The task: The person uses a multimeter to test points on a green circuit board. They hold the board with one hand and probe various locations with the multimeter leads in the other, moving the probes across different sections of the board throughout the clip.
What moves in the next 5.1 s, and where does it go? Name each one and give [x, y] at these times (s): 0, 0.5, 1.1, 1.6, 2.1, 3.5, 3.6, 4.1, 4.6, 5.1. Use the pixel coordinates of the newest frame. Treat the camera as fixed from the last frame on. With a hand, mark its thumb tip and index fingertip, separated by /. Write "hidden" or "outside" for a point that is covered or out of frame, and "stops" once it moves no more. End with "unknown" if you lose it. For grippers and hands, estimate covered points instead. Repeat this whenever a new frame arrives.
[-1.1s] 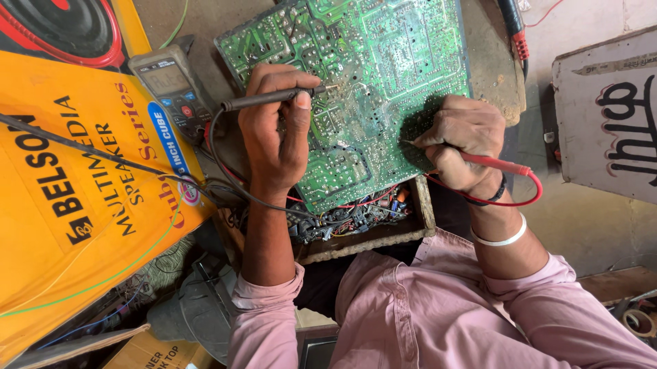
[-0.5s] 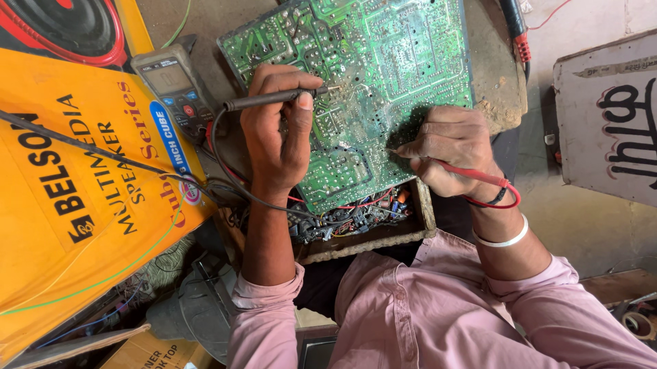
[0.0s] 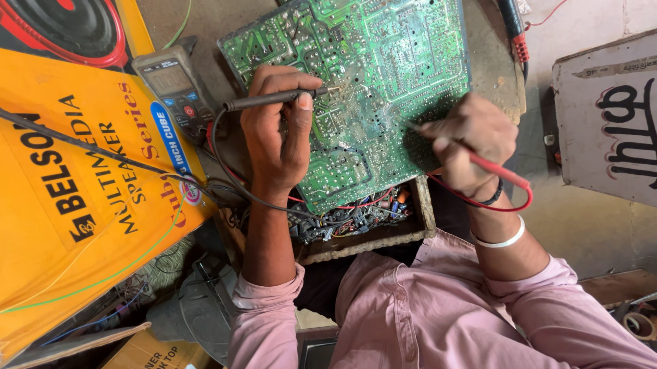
red multimeter probe: [476, 158] [458, 139] [452, 138] [450, 132] [451, 123] [457, 112] [456, 104] [444, 95] stops
right hand: [440, 133]/[433, 135] [431, 115]/[430, 107] [422, 113]/[423, 105] [422, 110]/[421, 97] [426, 109]/[449, 99] [440, 99]/[457, 93] [443, 98]/[457, 92] [443, 99]/[443, 88] [441, 100]/[441, 89] [446, 98]/[444, 89]

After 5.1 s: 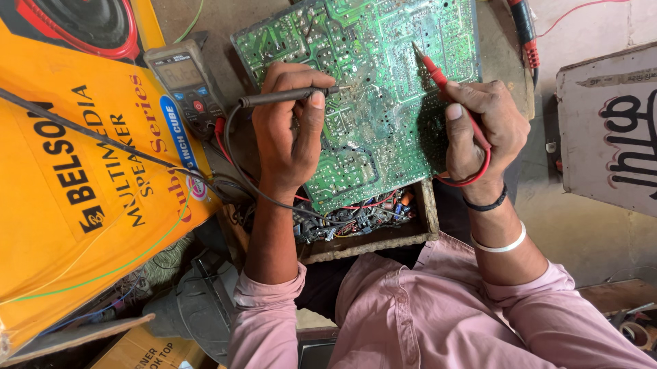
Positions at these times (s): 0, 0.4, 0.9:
right hand: [455, 101]/[453, 91] [444, 100]/[449, 84] [442, 96]/[447, 81]

